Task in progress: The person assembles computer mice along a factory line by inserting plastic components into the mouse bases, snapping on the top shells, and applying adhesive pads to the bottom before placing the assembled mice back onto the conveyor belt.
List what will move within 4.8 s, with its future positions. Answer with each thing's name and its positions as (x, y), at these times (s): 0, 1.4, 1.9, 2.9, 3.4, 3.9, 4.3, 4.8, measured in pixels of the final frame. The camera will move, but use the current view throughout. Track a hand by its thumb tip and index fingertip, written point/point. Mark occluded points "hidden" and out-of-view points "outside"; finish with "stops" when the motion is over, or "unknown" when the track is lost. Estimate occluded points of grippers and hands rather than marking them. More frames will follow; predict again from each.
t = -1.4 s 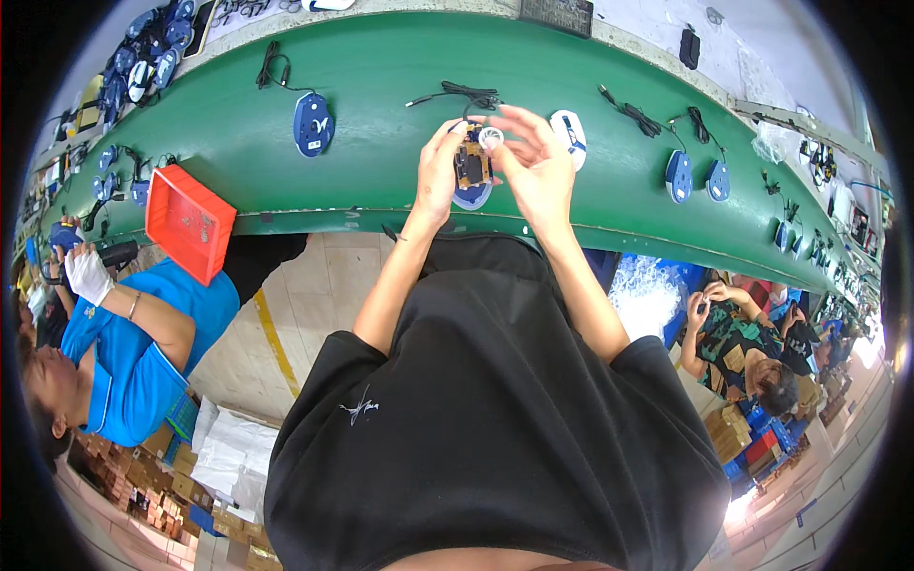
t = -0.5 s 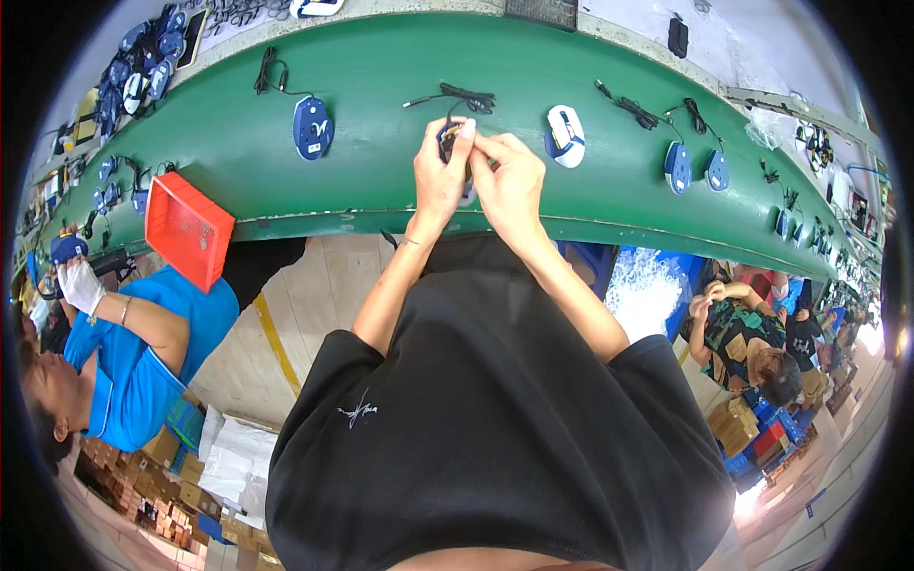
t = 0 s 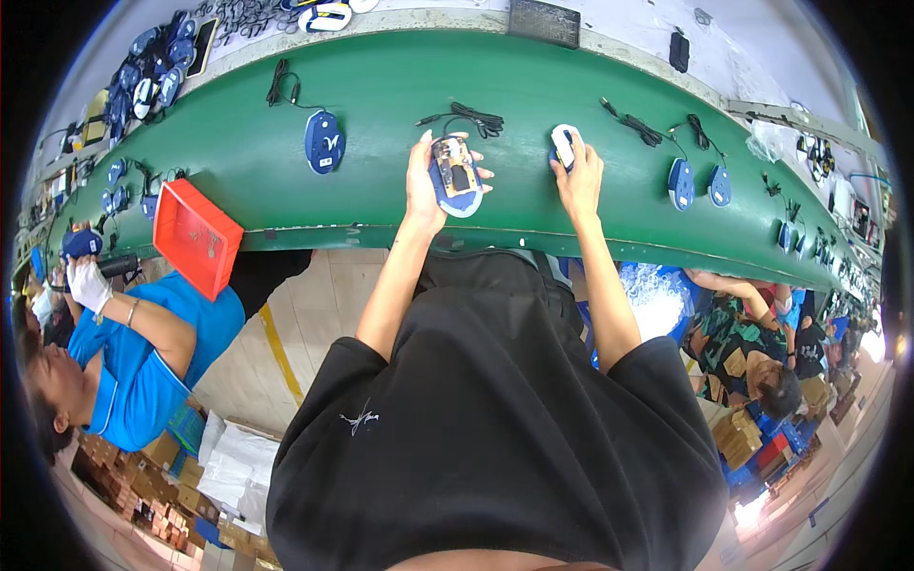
blue wired mouse base: (456, 176) (463, 163) (449, 170) (627, 177) stops
blue wired mouse base with white logo: (324, 141) (324, 141) (324, 141) (340, 139) (411, 151) (461, 86) (470, 57) (469, 55)
left hand: (423, 133)/(468, 137) (450, 137)/(449, 121) (426, 123)/(454, 113) (350, 133)/(315, 130) (426, 140)/(419, 125) (476, 76)/(470, 68) (481, 51)/(476, 42) (468, 41)/(472, 40)
right hand: (552, 160)/(575, 132) (470, 179)/(488, 133) (468, 174)/(463, 157) (628, 183)/(628, 183) (448, 128)/(450, 118) (482, 66)/(480, 56) (497, 28)/(503, 24) (484, 28)/(484, 21)

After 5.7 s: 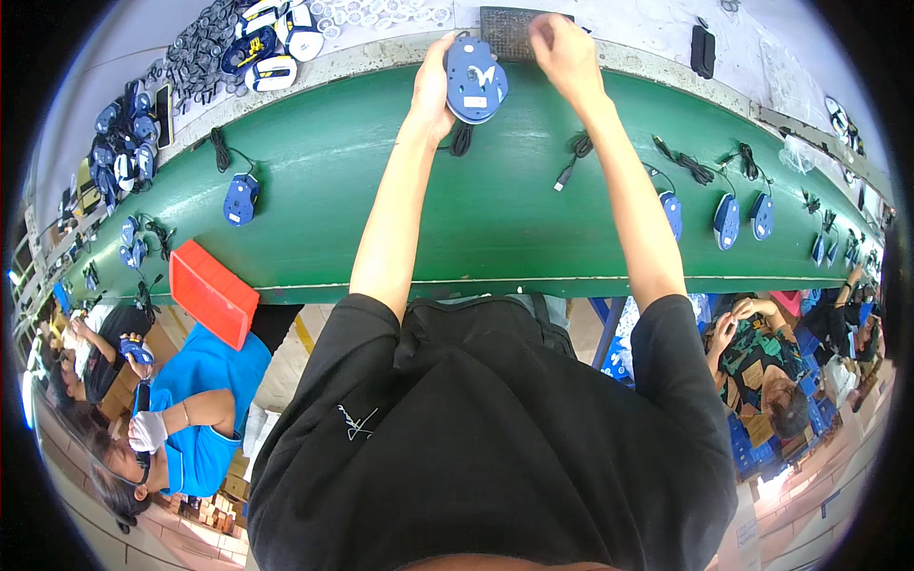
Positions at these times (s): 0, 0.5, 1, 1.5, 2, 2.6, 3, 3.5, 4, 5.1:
blue wired mouse base with white logo: (474, 80) (400, 126) (437, 161) (422, 194) (383, 282) (388, 287) (384, 283) (381, 282) (381, 281) (412, 249)
white and blue mouse top shell: hidden hidden hidden hidden (392, 272) (400, 278) (395, 275) (393, 274) (393, 273) (422, 236)
left hand: (450, 37)/(481, 44) (363, 95)/(401, 83) (398, 125)/(420, 120) (381, 145)/(412, 129) (385, 241)/(412, 218) (395, 252)/(421, 233) (391, 247)/(415, 230) (391, 245)/(414, 229) (391, 245)/(411, 229) (407, 181)/(437, 176)
right hand: (535, 31)/(537, 23) (505, 93)/(511, 86) (456, 164)/(454, 143) (491, 153)/(454, 161) (452, 51)/(452, 43) (467, 30)/(466, 25) (453, 48)/(455, 39) (447, 46)/(445, 39) (434, 34)/(435, 28) (413, 247)/(441, 194)

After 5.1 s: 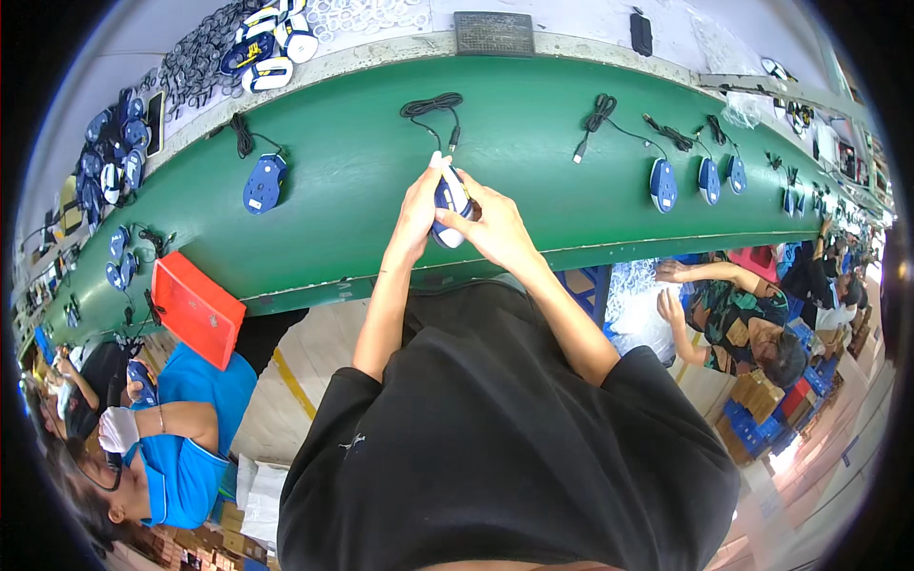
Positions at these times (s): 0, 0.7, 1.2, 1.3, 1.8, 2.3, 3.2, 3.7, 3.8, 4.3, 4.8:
blue wired mouse base with white logo: (448, 210) (433, 215) (410, 216) (410, 219) (385, 229) (380, 203) (418, 226) (414, 220) (412, 221) (389, 227) (380, 224)
white and blue mouse top shell: (451, 204) (518, 171) (518, 171) (518, 171) (518, 171) (518, 171) (518, 171) (518, 171) (518, 171) (518, 171) (528, 159)
translucent white scroll wheel: hidden hidden hidden hidden hidden (397, 159) (421, 183) (414, 182) hidden hidden hidden
left hand: (429, 157)/(451, 159) (416, 168)/(424, 156) (387, 183)/(402, 181) (391, 182)/(407, 183) (376, 191)/(397, 186) (358, 167)/(384, 155) (387, 180)/(407, 163) (393, 180)/(404, 167) (403, 175)/(406, 171) (382, 189)/(381, 168) (392, 187)/(386, 160)
right hand: (440, 219)/(461, 171) (428, 179)/(428, 163) (438, 157)/(439, 152) (371, 130)/(376, 130) (335, 44)/(344, 25) (406, 164)/(403, 142) (436, 185)/(433, 169) (431, 192)/(426, 178) (429, 199)/(422, 185) (487, 178)/(480, 162) (519, 169)/(540, 142)

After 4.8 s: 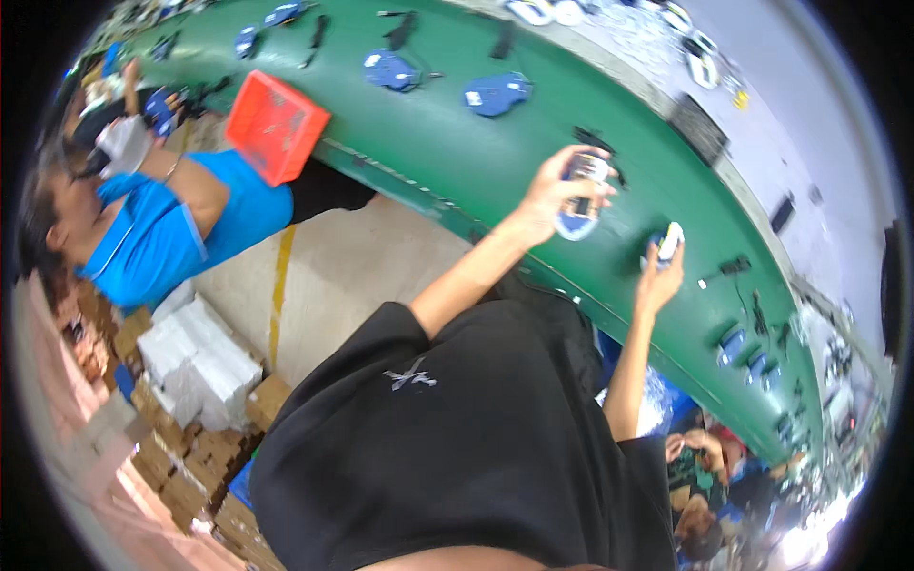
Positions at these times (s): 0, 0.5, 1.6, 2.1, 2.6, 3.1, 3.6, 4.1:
blue wired mouse base with white logo: (580, 197) (579, 205) (606, 217) (691, 285) (688, 298) stops
blue wired mouse base: (497, 94) (497, 94) (497, 94) (508, 96) (585, 151) (576, 154) (559, 176) (522, 142)
white and blue mouse top shell: (665, 246) (593, 199) hidden hidden hidden hidden hidden hidden
white and blue mouse top shell: hidden hidden hidden hidden (599, 147) (621, 207) stops
left hand: (600, 180)/(605, 158) (563, 146)/(601, 165) (594, 172)/(604, 164) (518, 113)/(504, 73) (573, 122)/(599, 131) (565, 119)/(592, 130) (569, 145)/(569, 148) (522, 118)/(534, 126)
right hand: (654, 247)/(680, 241) (579, 215)/(608, 187) (627, 233)/(602, 217) (688, 290)/(685, 289) (583, 162)/(616, 145) (608, 214)/(634, 203) (577, 153)/(579, 145) (551, 36)/(555, 43)

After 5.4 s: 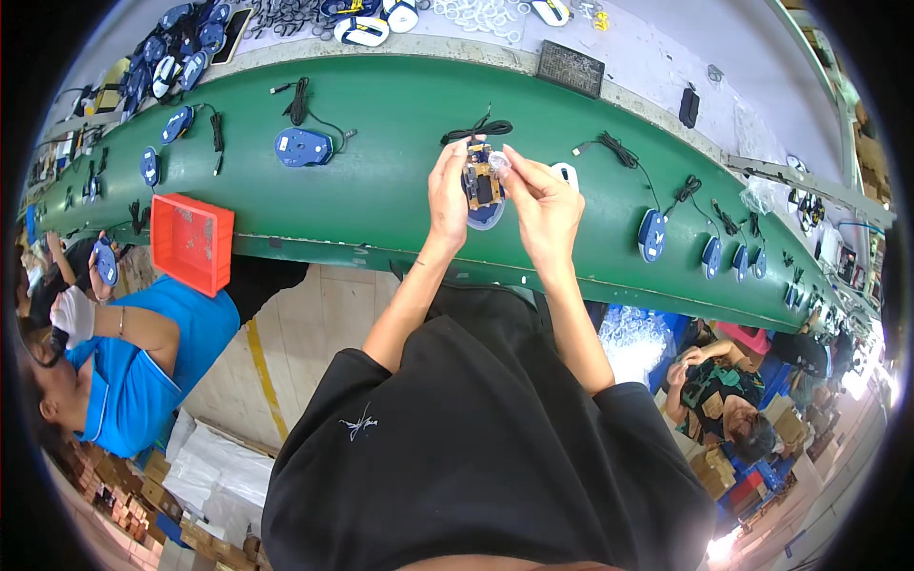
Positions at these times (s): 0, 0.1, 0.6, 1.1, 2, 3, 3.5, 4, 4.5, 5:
blue wired mouse base: (483, 187) (485, 191) (493, 189) (482, 185) (520, 187) (482, 183) (513, 173) (517, 120) (507, 80) (515, 85)
left hand: (458, 144)/(480, 137) (462, 148)/(482, 141) (484, 169)/(490, 155) (475, 158)/(479, 147) (505, 164)/(499, 148) (462, 159)/(472, 159) (478, 134)/(512, 143) (494, 88)/(510, 97) (477, 58)/(502, 73) (506, 69)/(509, 78)
right hand: (508, 171)/(510, 150) (511, 174)/(513, 154) (510, 183)/(513, 165) (545, 192)/(570, 172) (505, 205)/(518, 165) (639, 228)/(668, 221) (588, 206)/(600, 194) (528, 102)/(530, 97) (554, 71)/(560, 68) (517, 67)/(518, 64)

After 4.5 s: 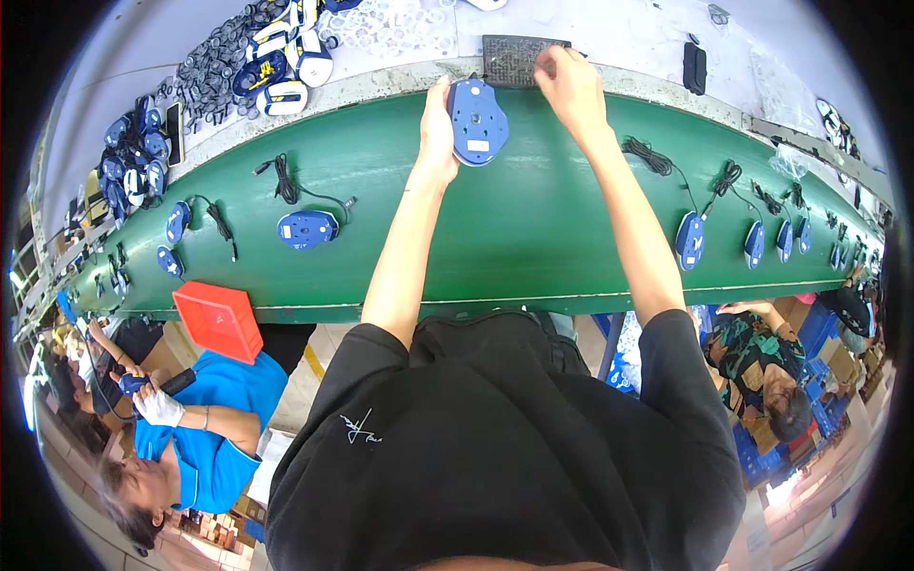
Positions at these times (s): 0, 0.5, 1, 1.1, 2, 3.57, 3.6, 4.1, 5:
blue wired mouse base: (476, 121) (486, 129) (489, 130) (488, 128) (471, 110) (619, 260) stops
blue and white wired mouse: (307, 228) (307, 228) (307, 228) (307, 228) (307, 228) (361, 241) (370, 248) (401, 269) (448, 270)
left hand: (442, 81)/(478, 85) (478, 88)/(487, 92) (495, 103)/(497, 97) (494, 102)/(497, 96) (475, 86)/(479, 82) (353, 217)/(361, 210) (361, 221)/(379, 220) (377, 221)/(424, 198) (435, 217)/(454, 204)
right hand: (540, 66)/(546, 60) (490, 84)/(490, 78) (498, 89)/(497, 82) (497, 90)/(494, 81) (514, 58)/(514, 54) (415, 299)/(414, 275) (411, 303)/(411, 277) (410, 277)/(420, 243) (447, 259)/(458, 234)

